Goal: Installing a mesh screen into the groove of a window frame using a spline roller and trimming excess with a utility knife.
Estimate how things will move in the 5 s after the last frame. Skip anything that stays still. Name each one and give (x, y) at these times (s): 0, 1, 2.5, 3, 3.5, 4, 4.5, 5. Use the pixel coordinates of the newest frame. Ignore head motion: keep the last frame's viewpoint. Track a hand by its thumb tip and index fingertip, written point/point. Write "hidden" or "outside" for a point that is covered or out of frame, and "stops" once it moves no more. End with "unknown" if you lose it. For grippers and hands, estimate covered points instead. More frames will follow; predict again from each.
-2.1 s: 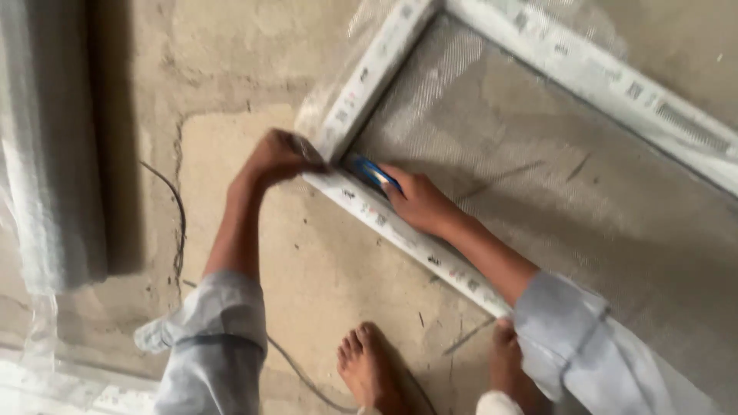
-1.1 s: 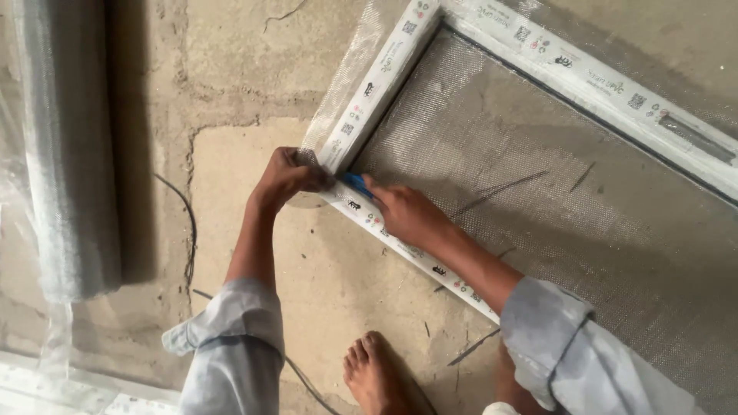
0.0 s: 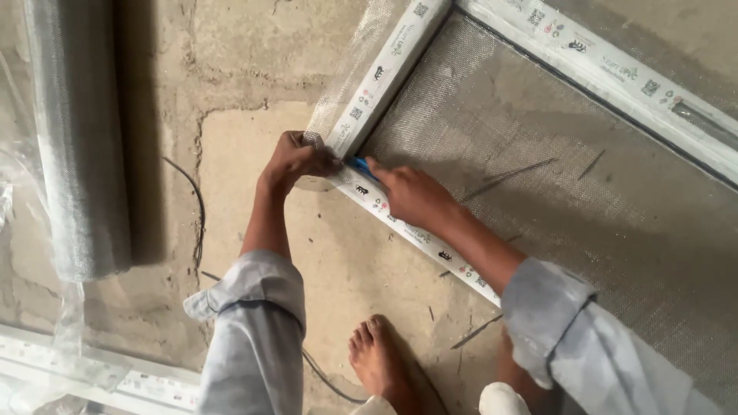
blue utility knife: (363, 168) (359, 167) (389, 174) (379, 177) (409, 184) (378, 172) (408, 191) (387, 181)
left hand: (326, 153)/(330, 155) (319, 156)/(331, 155) (350, 172)/(346, 184) (349, 172)/(343, 186) (342, 172)/(337, 184) (345, 172)/(336, 181) (370, 164)/(353, 184) (364, 183)/(359, 190)
right hand: (398, 192)/(374, 160) (398, 192)/(371, 159) (410, 189)/(396, 159) (394, 188)/(382, 168) (431, 200)/(414, 165) (395, 186)/(379, 163) (428, 205)/(414, 181) (406, 191)/(390, 178)

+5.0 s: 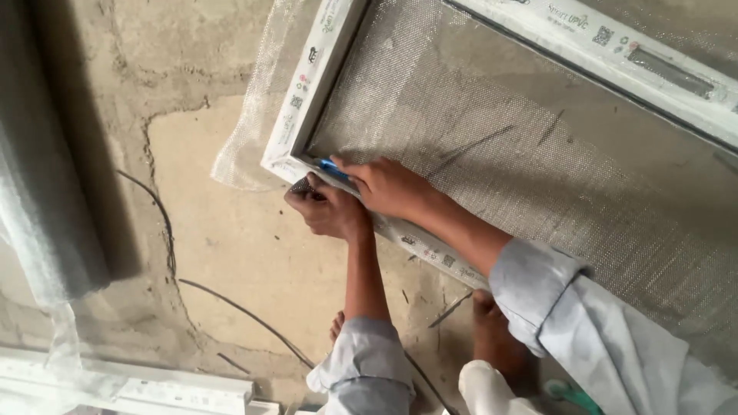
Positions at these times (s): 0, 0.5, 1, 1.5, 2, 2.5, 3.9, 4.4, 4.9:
blue utility knife: (334, 172) (343, 176) (350, 179) (348, 175) (350, 180) (366, 187) (372, 187) (390, 198) (414, 206)
left hand: (310, 178)/(307, 185) (308, 178)/(310, 190) (310, 180)/(310, 190) (309, 188)/(306, 193) (309, 196)/(300, 198) (300, 193)/(297, 197) (333, 191)/(338, 200) (329, 198)/(336, 206) (327, 199)/(331, 205)
right hand: (355, 180)/(339, 167) (369, 188)/(347, 161) (368, 189)/(354, 171) (371, 194)/(351, 166) (373, 193)/(351, 168) (395, 202)/(368, 177) (401, 203)/(380, 177) (422, 217)/(394, 186) (452, 231)/(423, 203)

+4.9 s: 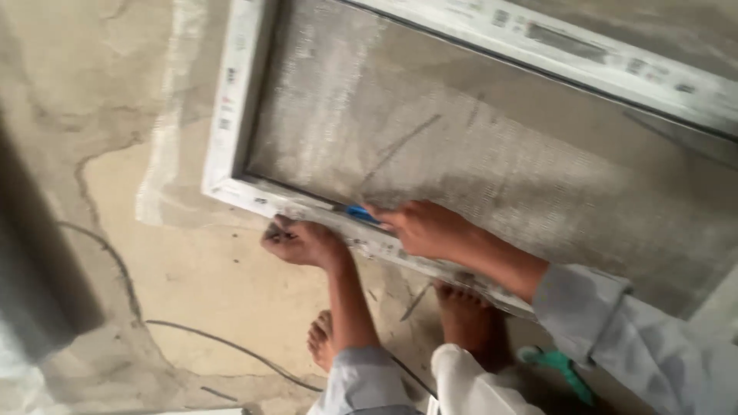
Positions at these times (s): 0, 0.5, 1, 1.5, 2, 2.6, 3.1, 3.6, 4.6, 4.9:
blue utility knife: (363, 214) (417, 239) (438, 215) (349, 210) (346, 206) (372, 219) (412, 237) (341, 209) (400, 232) (405, 226)
left hand: (277, 221)/(283, 226) (272, 221)/(274, 224) (321, 203)/(299, 219) (314, 220)/(314, 227) (315, 219)/(317, 228) (311, 223)/(312, 230) (309, 228)/(310, 237) (287, 208)/(284, 220) (285, 215)/(285, 225) (316, 200)/(271, 221)
right hand: (403, 232)/(372, 210) (446, 256)/(424, 242) (465, 239)/(440, 205) (376, 224)/(356, 201) (377, 222)/(351, 201) (404, 237)/(377, 211) (445, 255)/(415, 228) (366, 220)/(344, 198) (425, 244)/(399, 222) (427, 241)/(405, 211)

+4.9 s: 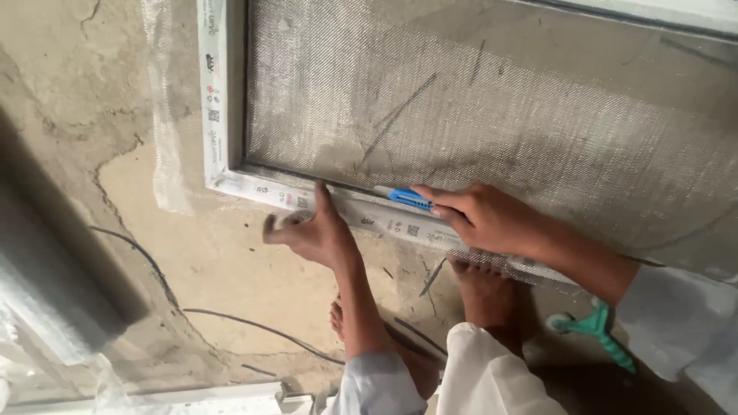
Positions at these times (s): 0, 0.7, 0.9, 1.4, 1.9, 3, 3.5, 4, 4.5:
blue utility knife: (412, 199) (397, 188) (387, 185) (361, 177) (375, 191) (414, 211) (434, 218) (470, 211) (406, 210)
left hand: (315, 182)/(272, 208) (333, 194)/(335, 188) (332, 192)/(333, 188) (320, 188)/(320, 188) (329, 203)/(333, 223) (337, 216)/(337, 216) (335, 216)/(335, 218) (391, 220)/(387, 221) (392, 226)/(381, 223)
right hand: (438, 213)/(410, 183) (424, 202)/(401, 175) (413, 196)/(390, 172) (387, 187)/(365, 166) (405, 203)/(377, 178) (453, 222)/(413, 202) (475, 235)/(464, 230) (499, 229)/(469, 201) (437, 223)/(418, 208)

